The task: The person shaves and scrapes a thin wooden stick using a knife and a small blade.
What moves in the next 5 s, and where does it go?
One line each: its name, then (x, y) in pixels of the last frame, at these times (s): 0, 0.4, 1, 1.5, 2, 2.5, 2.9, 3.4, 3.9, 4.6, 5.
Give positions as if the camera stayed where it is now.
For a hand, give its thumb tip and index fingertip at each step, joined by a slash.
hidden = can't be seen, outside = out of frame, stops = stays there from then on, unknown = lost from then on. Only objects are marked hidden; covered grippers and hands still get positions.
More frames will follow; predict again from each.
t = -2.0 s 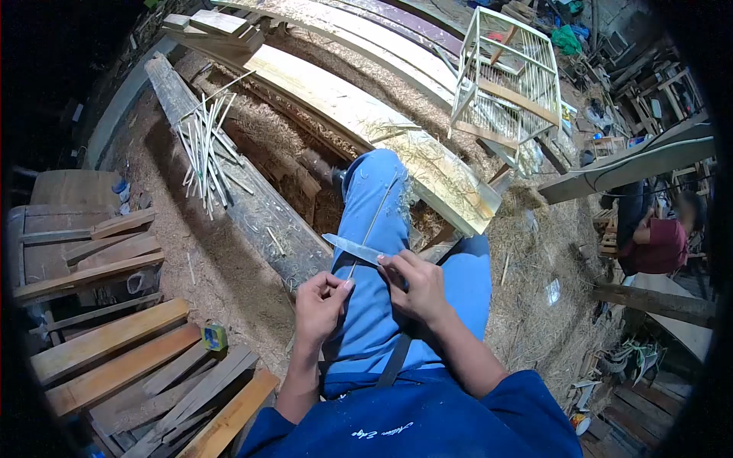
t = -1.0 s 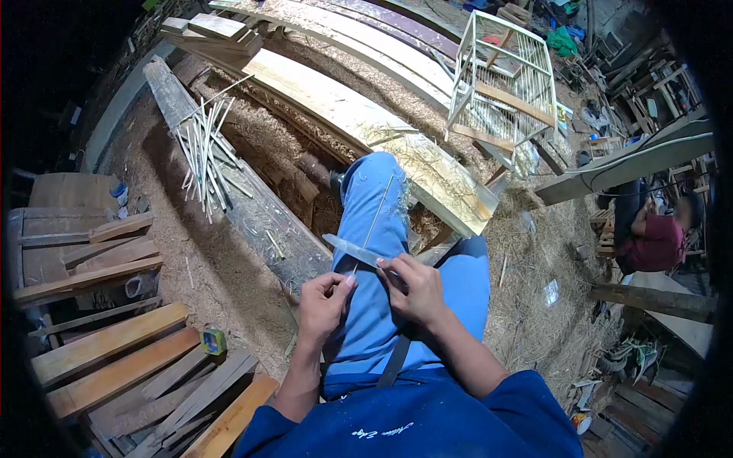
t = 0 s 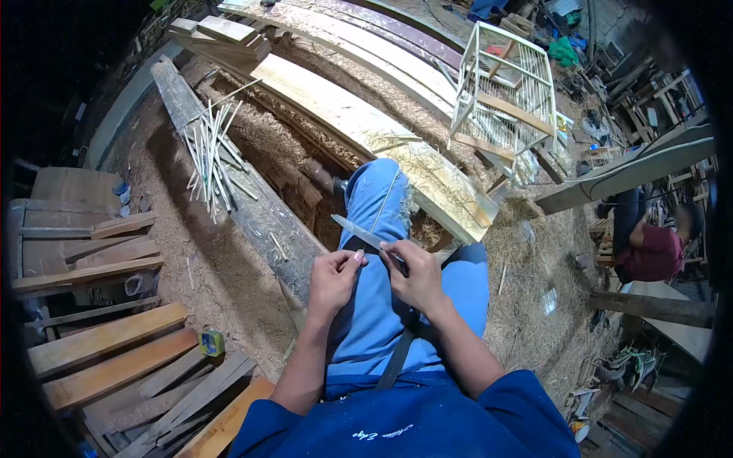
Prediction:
thin wooden stick: (373, 224) (364, 262) (371, 231) (362, 265) (362, 253) (366, 259) (346, 293) (373, 235) (349, 289) (373, 247) (354, 286)
left hand: (361, 252)/(365, 262) (347, 301)/(351, 308) (359, 265)/(361, 272) (346, 305)/(350, 312) (349, 292)/(350, 296) (352, 296)/(350, 305) (331, 322)/(332, 326) (356, 275)/(357, 281) (335, 322)/(336, 327) (356, 280)/(360, 284) (339, 315)/(343, 319)

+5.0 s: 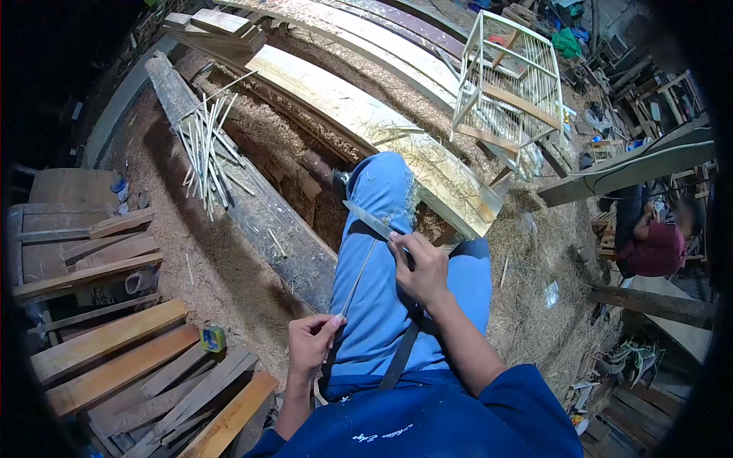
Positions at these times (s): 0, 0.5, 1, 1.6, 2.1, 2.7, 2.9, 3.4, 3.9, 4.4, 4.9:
knife with steel blade: (381, 229) (372, 239) (380, 236) (373, 242) (380, 231) (378, 238) (373, 247) (370, 252) (380, 233) (371, 246) (375, 242)
thin wooden stick: (355, 285) (363, 250) (362, 265) (357, 267) (352, 291) (361, 264) (363, 267) (365, 258) (352, 294) (363, 261) (356, 282)
left hand: (340, 316)/(345, 320) (347, 289)/(353, 294) (349, 299)/(352, 304) (349, 305)/(349, 289) (346, 320)/(346, 302) (351, 289)/(351, 292) (360, 283)/(360, 286) (364, 275)/(363, 270) (349, 309)/(349, 299) (361, 274)/(358, 262) (353, 301)/(350, 287)
right hand: (392, 245)/(396, 243) (387, 254)/(390, 248) (392, 252)/(395, 247) (387, 257)/(391, 253) (391, 246)/(395, 241) (390, 253)/(395, 250) (385, 263)/(392, 258) (385, 267)/(389, 260) (392, 249)/(396, 245) (386, 263)/(390, 257) (387, 257)/(393, 254)

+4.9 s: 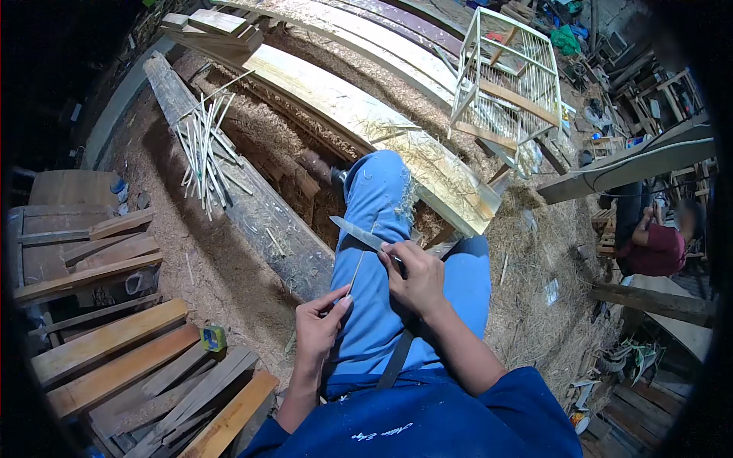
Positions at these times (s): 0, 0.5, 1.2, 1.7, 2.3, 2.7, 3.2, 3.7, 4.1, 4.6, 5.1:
knife with steel blade: (371, 240) (380, 238) (365, 241) (369, 230) (362, 240) (365, 237) (359, 246) (364, 239) (359, 252) (365, 245) (366, 245)
thin wooden stick: (353, 281) (353, 273) (361, 271) (351, 283) (356, 258) (350, 286) (356, 252) (347, 292) (356, 262) (353, 278) (353, 282)
left hand: (350, 300)/(347, 286) (348, 290)/(351, 283) (355, 285)/(358, 274) (346, 302)/(347, 292) (354, 271)/(352, 260) (344, 305)/(343, 294) (352, 264)/(352, 255) (340, 312)/(342, 301) (350, 276)/(351, 268) (344, 295)/(346, 284) (345, 301)/(346, 292)
right hand: (384, 256)/(389, 252) (392, 257)/(393, 245) (375, 257)/(384, 252) (378, 244)/(384, 241) (371, 253)/(379, 252) (371, 249)/(379, 250) (367, 259)/(377, 257) (368, 252)/(378, 251) (368, 263)/(379, 262) (369, 257)/(381, 258) (371, 256)/(382, 258)

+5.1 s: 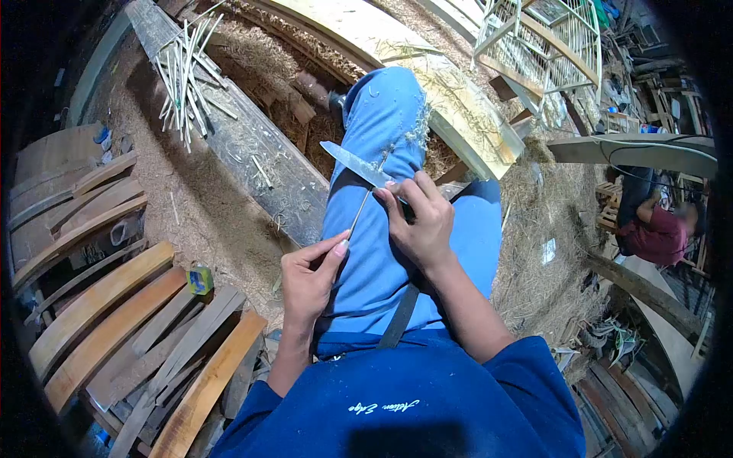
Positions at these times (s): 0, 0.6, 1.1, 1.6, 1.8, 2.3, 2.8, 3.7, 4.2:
knife with steel blade: (374, 176) (391, 145) (372, 192) (372, 189) (377, 185) (405, 173) (406, 177) (424, 291) (449, 345)
thin wooden stick: (355, 221) (351, 234) (351, 233) (351, 234) (351, 240) (357, 256) (372, 231) (393, 279) (399, 330)
left hand: (344, 245)/(346, 234) (340, 257)/(342, 245) (342, 251)/(346, 243) (341, 253)/(346, 245) (340, 259)/(345, 251) (339, 281)/(343, 271) (364, 242)/(370, 235) (387, 281)/(396, 269) (400, 337)/(409, 318)
right hand: (381, 191)/(394, 194) (402, 163)/(410, 165) (386, 206)/(392, 204) (379, 203)/(392, 206) (383, 199)/(397, 202) (390, 198)/(396, 200) (392, 208)/(384, 200) (426, 308)/(394, 260) (468, 372)/(419, 300)

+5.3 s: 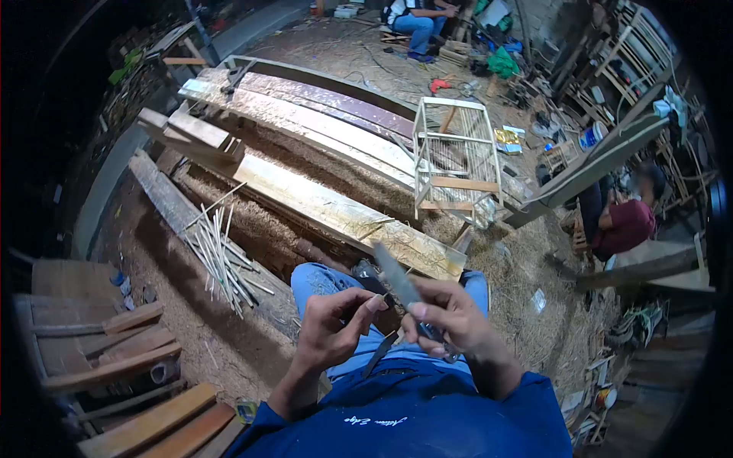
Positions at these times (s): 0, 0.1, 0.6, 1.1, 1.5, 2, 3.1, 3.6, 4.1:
knife with steel blade: (408, 294) (412, 296) (458, 290) (503, 302) (511, 298) (460, 327) (440, 324) (436, 326) (444, 272)
thin wooden stick: (386, 297) (388, 294) (425, 295) (469, 305) (472, 308) (434, 321) (405, 327) (409, 318) (418, 260)
left hand: (375, 301)/(380, 303) (382, 298)/(386, 301) (416, 304)/(416, 305) (461, 312)/(459, 312) (464, 319)/(463, 319) (424, 328)/(428, 324) (401, 332)/(404, 329) (404, 319)/(407, 318) (409, 272)/(412, 264)
right hand: (413, 307)/(385, 290) (418, 306)/(390, 290) (454, 315)/(426, 292) (508, 314)/(479, 295) (517, 315)/(483, 297) (469, 339)/(440, 301) (438, 341)/(420, 305) (439, 334)/(421, 298) (447, 289)/(426, 242)

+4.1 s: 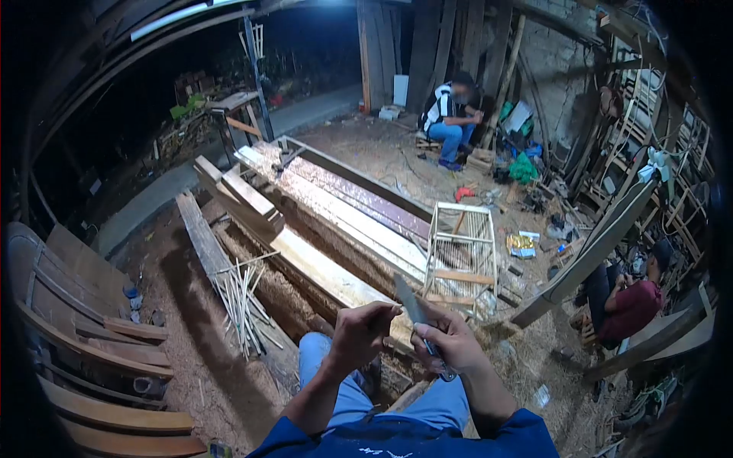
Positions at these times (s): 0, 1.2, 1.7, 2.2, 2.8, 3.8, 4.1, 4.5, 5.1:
knife with steel blade: (418, 318) (408, 326) (435, 308) (411, 335) (429, 324) (357, 376) stops
thin wooden stick: (400, 307) (393, 307) (401, 308) (404, 304) (398, 308) (344, 381) stops
left hand: (392, 314)/(395, 310) (389, 312)/(391, 309) (389, 315)/(392, 315) (388, 317)/(394, 314) (383, 322)/(387, 316) (344, 382)/(344, 382) (348, 382)/(348, 383) stops
right hand: (417, 328)/(408, 297) (412, 333)/(405, 298) (436, 318)/(430, 285) (411, 346)/(401, 303) (431, 332)/(427, 293) (358, 380)/(356, 370) (359, 382)/(359, 376) stops

